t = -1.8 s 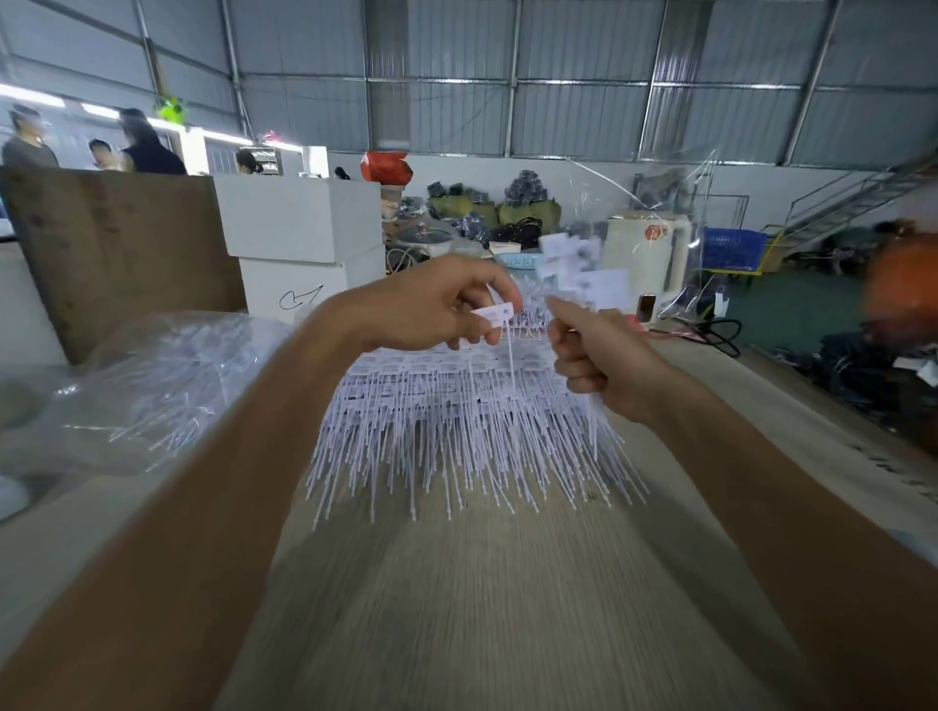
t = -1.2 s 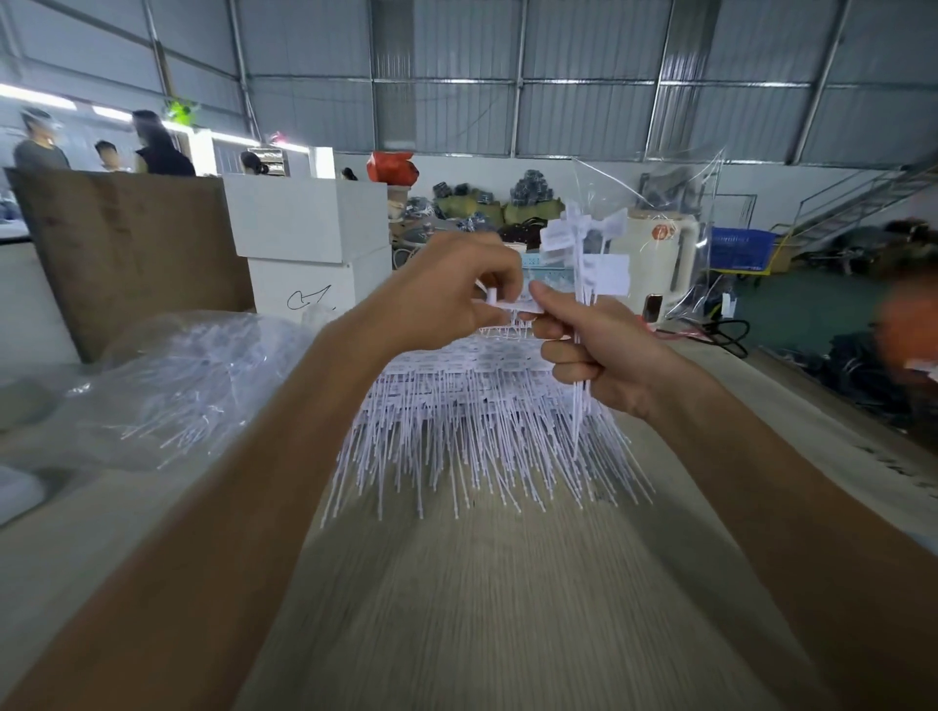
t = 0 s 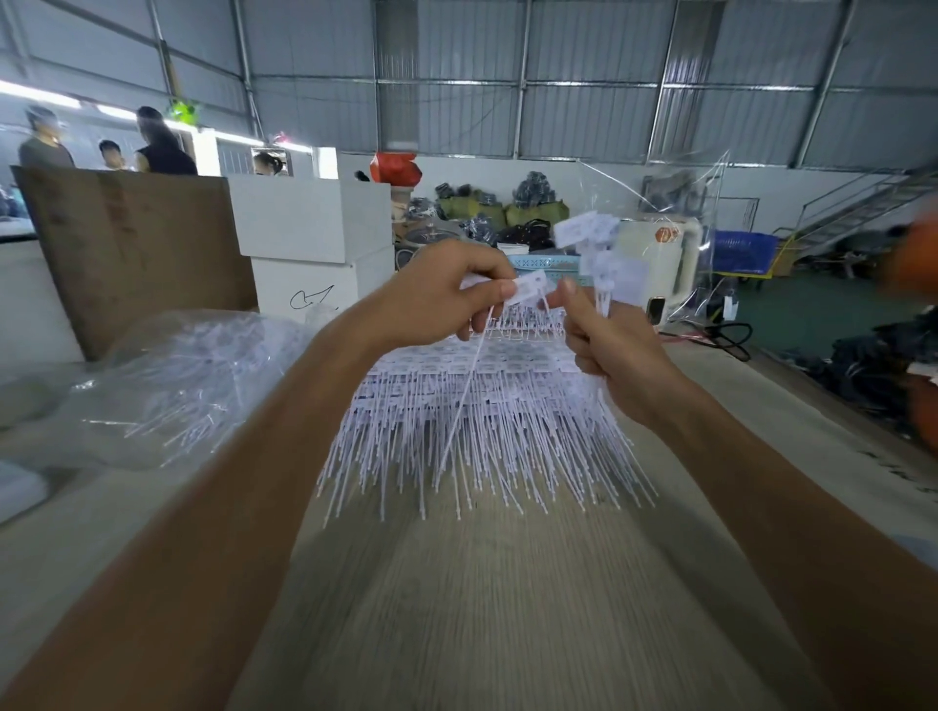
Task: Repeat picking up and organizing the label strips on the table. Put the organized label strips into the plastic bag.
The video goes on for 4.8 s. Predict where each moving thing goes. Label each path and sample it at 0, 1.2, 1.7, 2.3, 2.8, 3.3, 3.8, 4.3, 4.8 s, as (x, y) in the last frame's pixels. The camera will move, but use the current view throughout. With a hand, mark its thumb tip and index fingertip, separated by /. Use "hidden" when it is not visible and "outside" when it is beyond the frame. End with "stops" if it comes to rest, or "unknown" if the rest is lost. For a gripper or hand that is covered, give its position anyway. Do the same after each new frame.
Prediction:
bunch of white label ties: (602, 281) (560, 281) (536, 305) (541, 330) (548, 315) (516, 323) (512, 325) (534, 281) (322, 232)
left hand: (505, 286)/(502, 304) (519, 263)/(511, 240) (563, 309)/(562, 227) (556, 288)/(554, 309) (578, 319)/(561, 298) (546, 328)/(521, 328) (518, 303)/(505, 318) (573, 280)/(577, 286) (339, 216)/(355, 257)
right hand: (565, 274)/(542, 305) (516, 286)/(489, 321) (497, 331)/(490, 330) (505, 326)/(504, 336) (545, 334)/(549, 346) (522, 347)/(540, 364) (498, 347)/(514, 370) (545, 295)/(527, 313) (427, 382)/(423, 360)

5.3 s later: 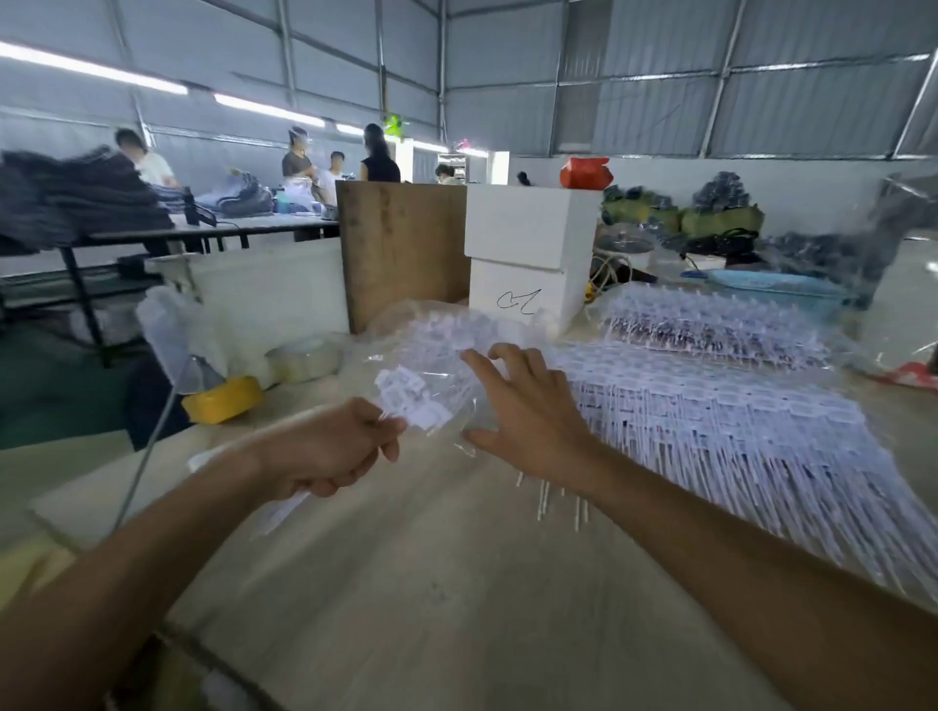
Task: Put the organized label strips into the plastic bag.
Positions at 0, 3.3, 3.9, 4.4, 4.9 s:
clear plastic bag of loose label ties: (428, 359) (467, 361) (461, 370) stops
left hand: (402, 409)/(386, 454) (501, 272)/(512, 276) (722, 369)/(699, 340) (682, 391)/(684, 377) (677, 380)/(675, 391)
right hand: (468, 425)/(469, 350) (630, 514)/(608, 506) (865, 449)/(873, 426) (859, 452)/(877, 455) (904, 412)/(904, 405)

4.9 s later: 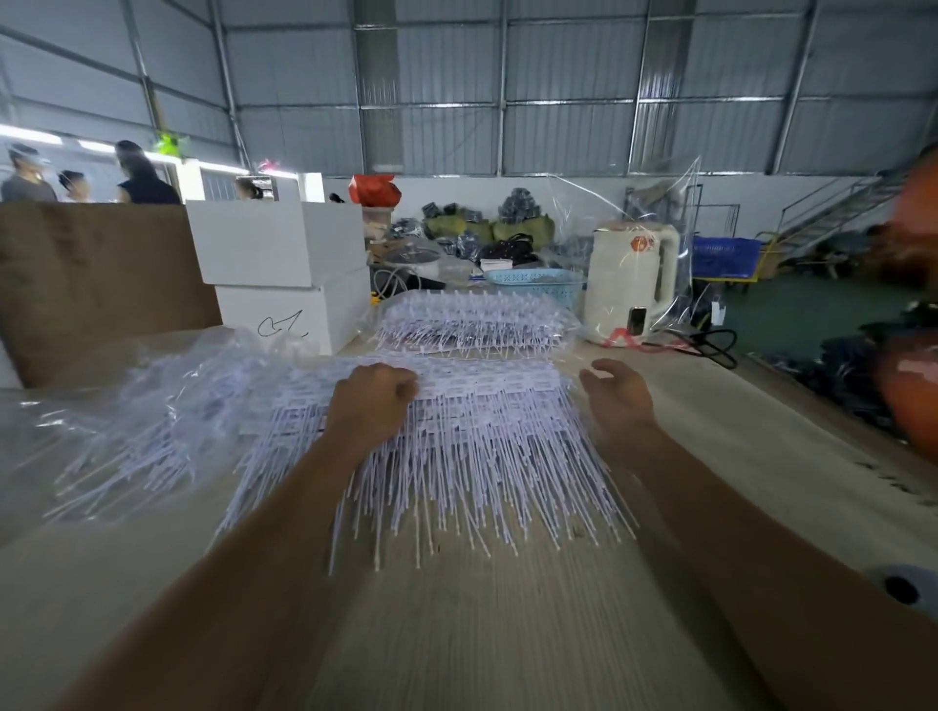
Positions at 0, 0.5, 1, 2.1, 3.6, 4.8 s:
strip of white label ties: (491, 375) (486, 364) (481, 259) (488, 296) (475, 271) (480, 315)
left hand: (407, 382)/(412, 393) (403, 347)/(413, 338) (403, 286)/(421, 271) (487, 266)/(498, 259) (464, 227)/(435, 283) (488, 326)/(492, 298)
right hand: (585, 372)/(588, 366) (581, 351)/(573, 356) (628, 329)/(580, 340) (527, 276)/(502, 273) (496, 262)/(495, 242) (524, 286)/(491, 288)

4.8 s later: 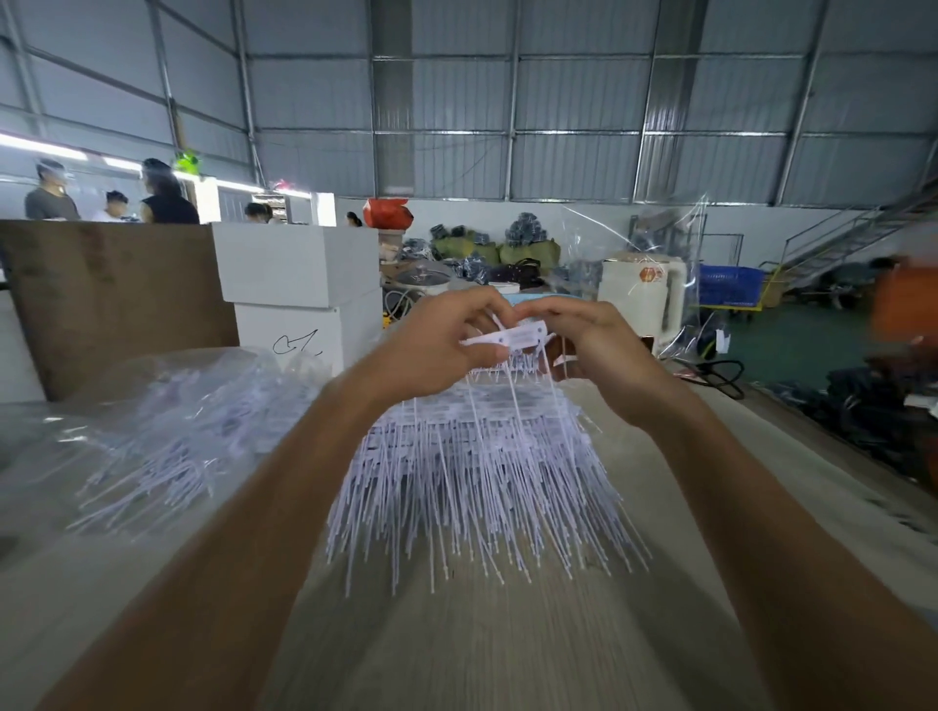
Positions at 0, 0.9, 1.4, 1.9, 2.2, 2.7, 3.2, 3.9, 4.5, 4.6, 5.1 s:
strip of white label ties: (498, 343) (484, 319) (488, 306) (542, 293) (515, 329) (500, 296) (503, 303) (517, 331) (505, 361) (491, 366) (504, 345)
left hand: (506, 354)/(510, 328) (481, 289)/(469, 339) (496, 288)/(463, 328) (544, 259)/(515, 294) (505, 336)/(526, 314) (498, 275)/(516, 268) (509, 269)/(503, 289) (503, 319)/(514, 337) (499, 364)/(504, 350) (500, 363)/(494, 345) (503, 322)/(483, 369)
right hand: (541, 316)/(509, 318) (512, 309)/(512, 300) (504, 308)/(507, 332) (576, 307)/(563, 327) (537, 312)/(511, 320) (511, 307)/(508, 321) (537, 289)/(511, 328) (546, 311)/(538, 334) (510, 309)/(494, 346) (490, 344)/(496, 369) (510, 342)/(515, 348)

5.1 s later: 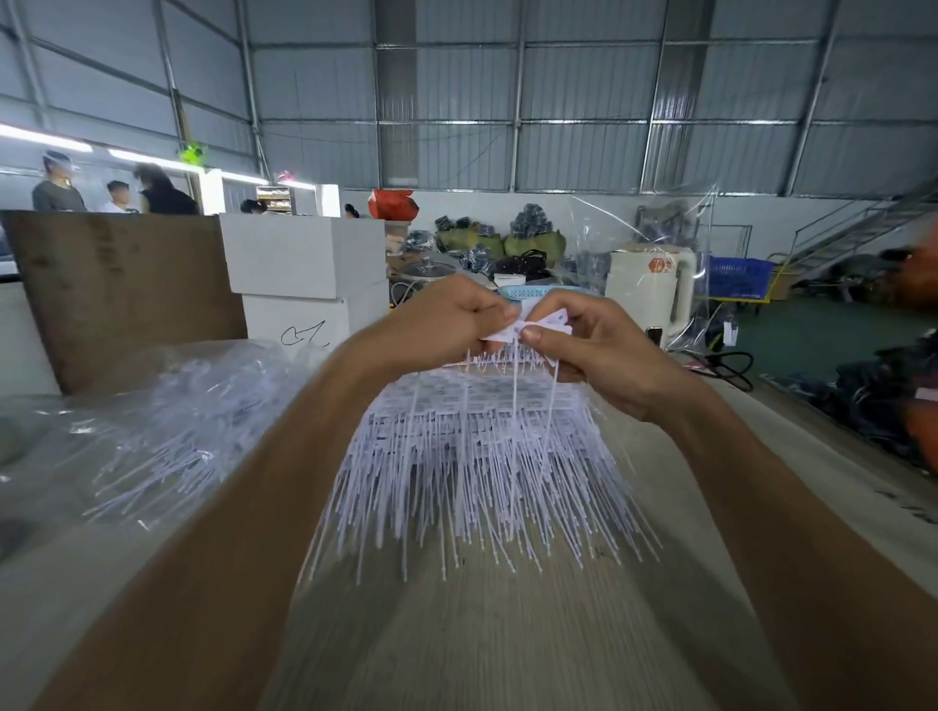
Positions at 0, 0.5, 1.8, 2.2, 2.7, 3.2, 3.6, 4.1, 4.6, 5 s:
strip of white label ties: (516, 334) (491, 321) (515, 347) (516, 346) (505, 342) (512, 336) (524, 345) (528, 340) (554, 332) (556, 328)
left hand: (515, 311)/(495, 358) (490, 310)/(460, 341) (499, 362)/(485, 339) (505, 328)/(479, 352) (489, 312)/(478, 349) (486, 343)/(491, 337) (508, 351)/(507, 323) (517, 311)/(476, 343) (543, 319)/(545, 351) (553, 333)/(546, 339)
right hand: (522, 331)/(526, 337) (496, 317)/(503, 323) (496, 357)/(506, 350) (513, 361)/(519, 342) (505, 356)/(514, 346) (535, 301)/(545, 292) (510, 356)/(520, 347) (524, 340)/(533, 338) (559, 255)/(560, 261) (581, 234)/(576, 237)

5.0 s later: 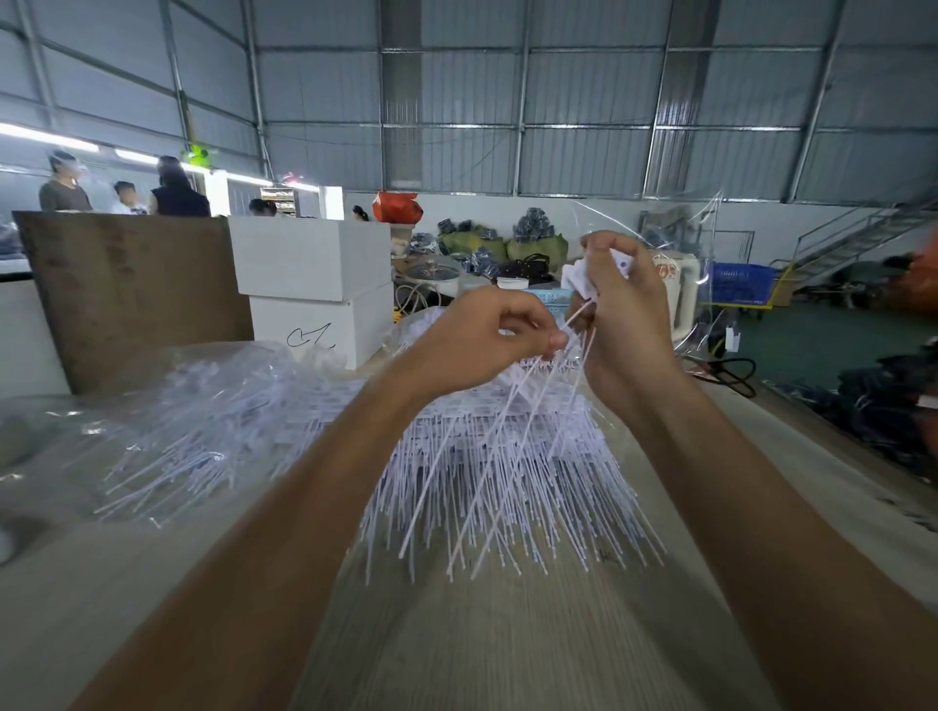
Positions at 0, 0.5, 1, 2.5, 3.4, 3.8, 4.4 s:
strip of white label ties: (564, 334) (566, 344) (535, 348) (540, 331) (557, 286) (570, 291) (551, 300)
left hand: (561, 340)/(554, 344) (569, 354)/(558, 384) (541, 333)/(541, 364) (511, 344)/(511, 341) (504, 353)/(515, 356) (519, 294)/(511, 304) (508, 271)/(510, 285)
right hand: (590, 242)/(585, 245) (604, 231)/(600, 224) (514, 290)/(499, 347) (527, 345)/(541, 374) (559, 299)/(548, 291) (535, 311)/(530, 303) (543, 316)/(537, 372)

